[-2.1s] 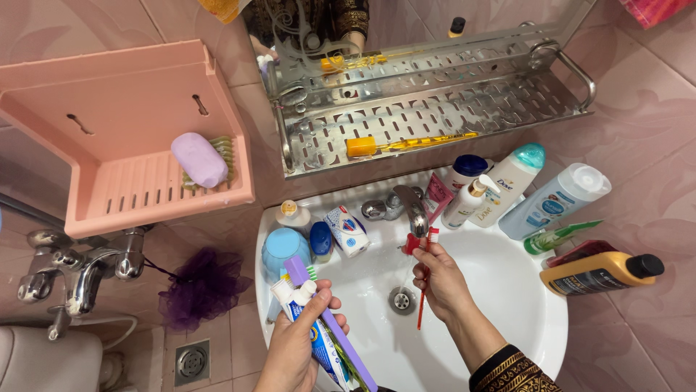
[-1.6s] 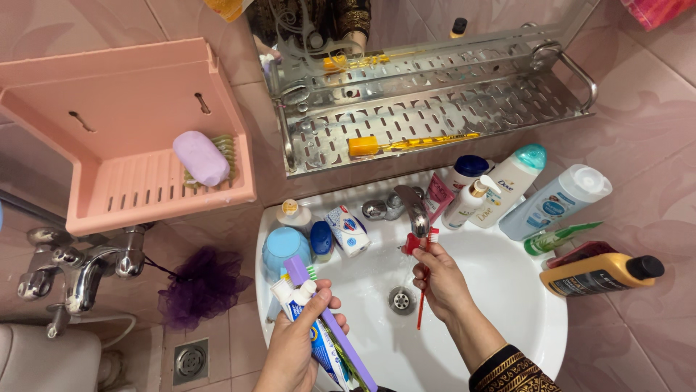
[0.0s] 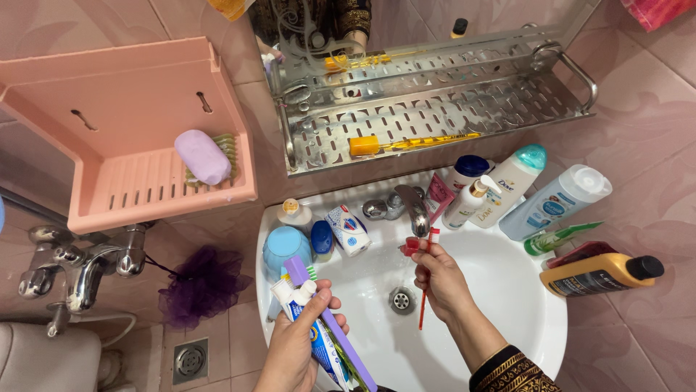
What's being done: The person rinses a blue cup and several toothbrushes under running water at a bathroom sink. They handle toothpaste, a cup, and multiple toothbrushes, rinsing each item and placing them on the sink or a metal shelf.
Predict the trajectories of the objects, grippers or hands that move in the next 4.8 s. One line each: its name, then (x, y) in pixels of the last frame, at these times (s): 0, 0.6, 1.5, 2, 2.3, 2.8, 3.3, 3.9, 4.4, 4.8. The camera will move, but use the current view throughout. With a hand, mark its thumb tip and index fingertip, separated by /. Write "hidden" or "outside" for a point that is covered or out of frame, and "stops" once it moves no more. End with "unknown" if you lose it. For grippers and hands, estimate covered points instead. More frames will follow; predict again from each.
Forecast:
red toothbrush: (426, 279) (448, 281) (438, 283) (433, 286) (417, 288) (395, 289) (391, 294) (416, 281) (404, 296) (395, 307)
red toothbrush cap: (412, 246) (427, 247) (412, 260) (404, 266) (382, 278) (355, 295) (348, 307) (346, 301) (341, 297) (333, 293)
left hand: (323, 292)/(328, 287) (324, 290)/(329, 284) (325, 288)/(330, 283) (328, 289)/(332, 284) (336, 294)/(340, 280) (341, 298)/(346, 284) (337, 296)/(341, 282) (333, 290)/(336, 277) (325, 288)/(328, 275) (317, 284)/(320, 270)
right hand: (415, 256)/(410, 245) (434, 252)/(433, 246) (417, 266)/(426, 253) (411, 270)/(416, 258) (394, 281)/(391, 267) (359, 309)/(368, 278) (356, 315)/(363, 280) (407, 289)/(399, 273) (406, 305)/(404, 296) (394, 315)/(395, 307)

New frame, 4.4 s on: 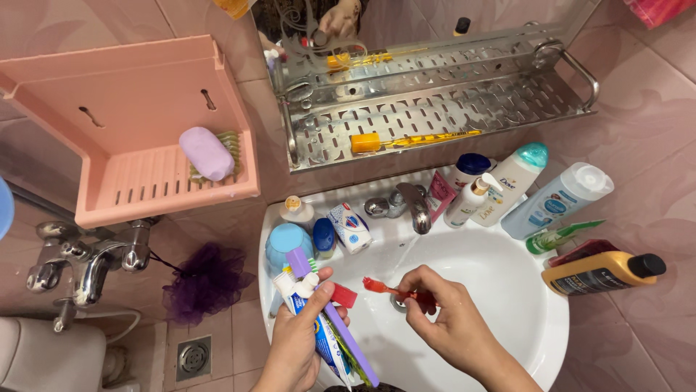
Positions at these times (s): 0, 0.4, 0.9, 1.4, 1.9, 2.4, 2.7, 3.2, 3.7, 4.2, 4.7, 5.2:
red toothbrush: (405, 294) (396, 304) (389, 299) (391, 300) (404, 305) (419, 307) (422, 308) (400, 300) (421, 296) (398, 295) (397, 300) (420, 230)
red toothbrush cap: (343, 295) (335, 290) (340, 291) (346, 295) (350, 296) (356, 294) (359, 294) (347, 291) (320, 284) (331, 287) (345, 292) (378, 209)
bunch of toothpaste tubes and toothbrushes: (323, 321) (319, 319) (321, 318) (324, 321) (327, 322) (329, 321) (328, 316) (321, 315) (299, 309) (308, 313) (321, 320) (308, 314)
left hand: (326, 286)/(330, 273) (318, 281)/(321, 268) (325, 283)/(324, 269) (333, 288)/(330, 273) (339, 292)/(335, 275) (344, 292)/(342, 285) (345, 291)/(343, 281) (333, 286)/(331, 280) (305, 280)/(303, 277) (316, 281)/(315, 275) (332, 288)/(329, 281) (304, 277)/(307, 271)
right hand: (407, 303)/(404, 294) (395, 312)/(395, 304) (393, 308)/(383, 294) (394, 305)/(383, 294) (388, 305)/(383, 297) (387, 309)/(388, 301) (380, 303)/(383, 300) (397, 302)/(393, 298) (419, 303)/(422, 293) (410, 311)/(396, 293) (398, 316)/(382, 294) (430, 250)/(418, 227)

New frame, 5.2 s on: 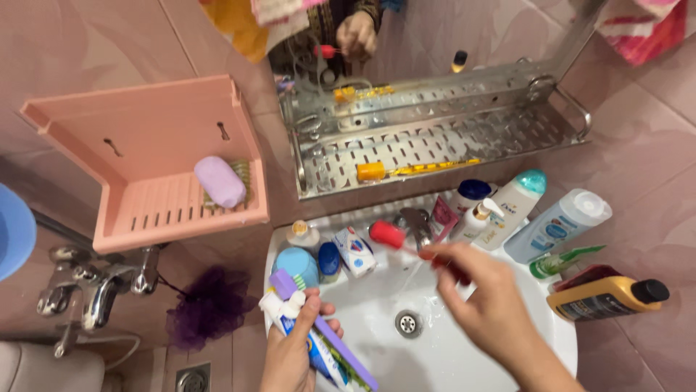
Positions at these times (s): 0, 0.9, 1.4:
red toothbrush: (426, 255) (433, 162) (415, 172)
red toothbrush cap: (386, 234) (388, 167) (366, 177)
bunch of toothpaste tubes and toothbrushes: (315, 338) (296, 329) (297, 331)
left hand: (312, 300)/(315, 294) (304, 306)/(303, 304) (305, 305)/(306, 304)
right hand: (437, 274)/(425, 252) (434, 163)/(424, 157) (414, 174)/(408, 162)

